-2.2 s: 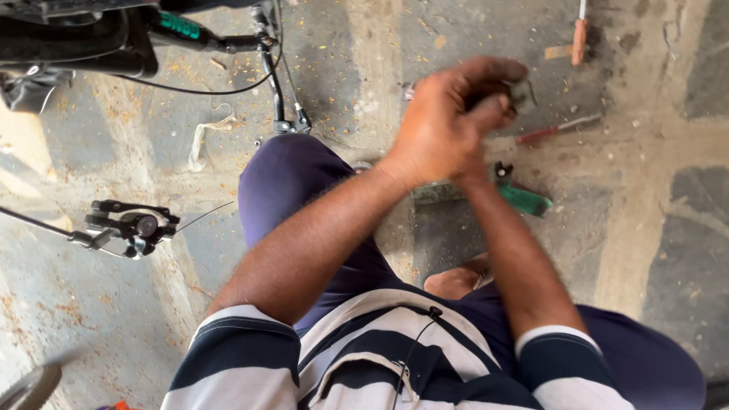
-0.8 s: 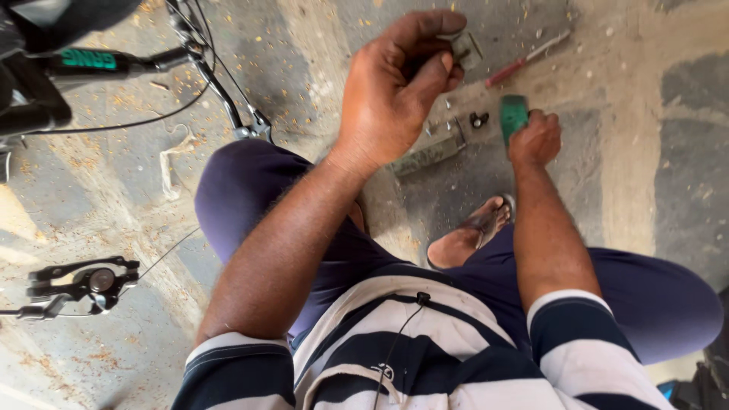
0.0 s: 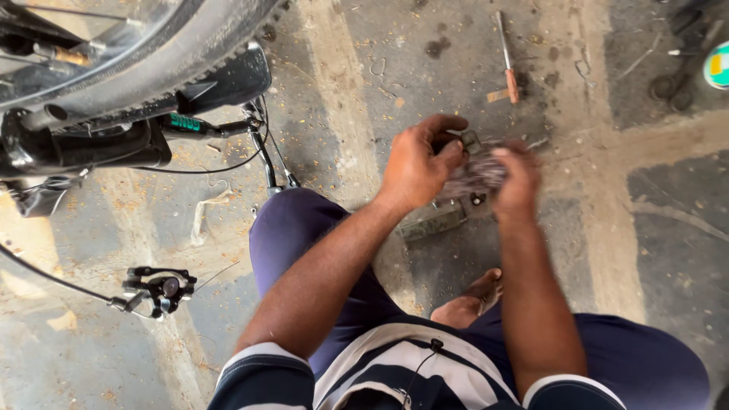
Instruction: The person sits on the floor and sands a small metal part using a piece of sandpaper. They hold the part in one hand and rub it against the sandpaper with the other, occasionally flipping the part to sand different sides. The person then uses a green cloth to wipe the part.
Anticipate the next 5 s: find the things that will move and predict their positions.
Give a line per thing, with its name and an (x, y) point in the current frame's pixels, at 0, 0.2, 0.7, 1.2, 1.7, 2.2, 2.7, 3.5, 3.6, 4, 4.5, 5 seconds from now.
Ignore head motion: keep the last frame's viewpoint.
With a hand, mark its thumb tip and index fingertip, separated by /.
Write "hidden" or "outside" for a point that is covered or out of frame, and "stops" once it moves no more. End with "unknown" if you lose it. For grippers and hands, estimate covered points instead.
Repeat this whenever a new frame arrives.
small metal brake pad: (470, 142) (477, 158) (496, 200) (502, 213) (504, 220) (506, 221) (517, 216) (512, 243) (511, 247) (509, 243) (512, 250) (510, 262)
small metal brake pad: hidden hidden hidden hidden (551, 245) (527, 246) (534, 257) (549, 279) (549, 283) (551, 267) (568, 269) (578, 305)
purple patterned rag: (478, 174) (526, 137) (513, 222) (478, 252) (494, 260) (469, 270) (491, 259) (493, 287) (493, 292) (473, 282) (500, 280) (547, 255)
left hand: (456, 147)/(462, 126) (465, 165)/(476, 145) (477, 201)/(496, 188) (485, 210)/(502, 196) (484, 222)/(502, 209) (489, 220)/(504, 203) (504, 225)/(521, 204) (501, 262)/(526, 233) (501, 265)/(523, 240) (501, 260)/(516, 234) (501, 272)/(521, 250) (503, 278)/(534, 254)
right hand: (499, 140)/(502, 133) (492, 163)/(501, 160) (566, 174)/(575, 174) (539, 222)/(527, 211) (509, 223)/(523, 221) (485, 232)/(500, 231) (524, 224)/(526, 218) (519, 261)/(522, 254) (517, 261)/(519, 254) (516, 242)/(531, 243) (540, 237)/(554, 240) (544, 262)/(554, 267)

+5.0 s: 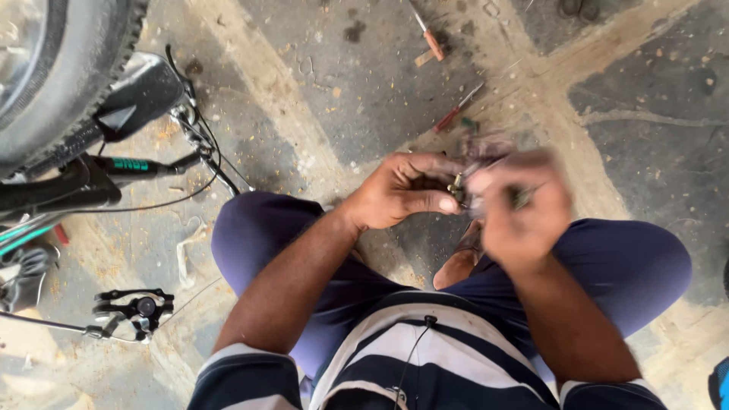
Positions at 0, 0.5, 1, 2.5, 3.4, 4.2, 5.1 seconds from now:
small metal brake pad: (457, 186) (459, 183) (462, 180) (443, 142) hidden hidden hidden
small metal brake pad: (521, 197) (608, 232) hidden hidden hidden hidden (490, 140)
purple patterned rag: (483, 165) (492, 207) (460, 197) (440, 150) (403, 135) (391, 179) (422, 162)
left hand: (455, 202)/(474, 171) (471, 313)/(499, 279) (468, 204)/(475, 167) (440, 151)/(436, 122) (403, 132)/(396, 105) (373, 124)/(370, 127) (411, 136)/(397, 138)
right hand: (482, 172)/(488, 171) (550, 201)/(575, 204) (493, 136)/(491, 135) (482, 115)/(437, 120) (418, 133)/(414, 126) (510, 110)/(509, 103) (445, 138)/(444, 125)

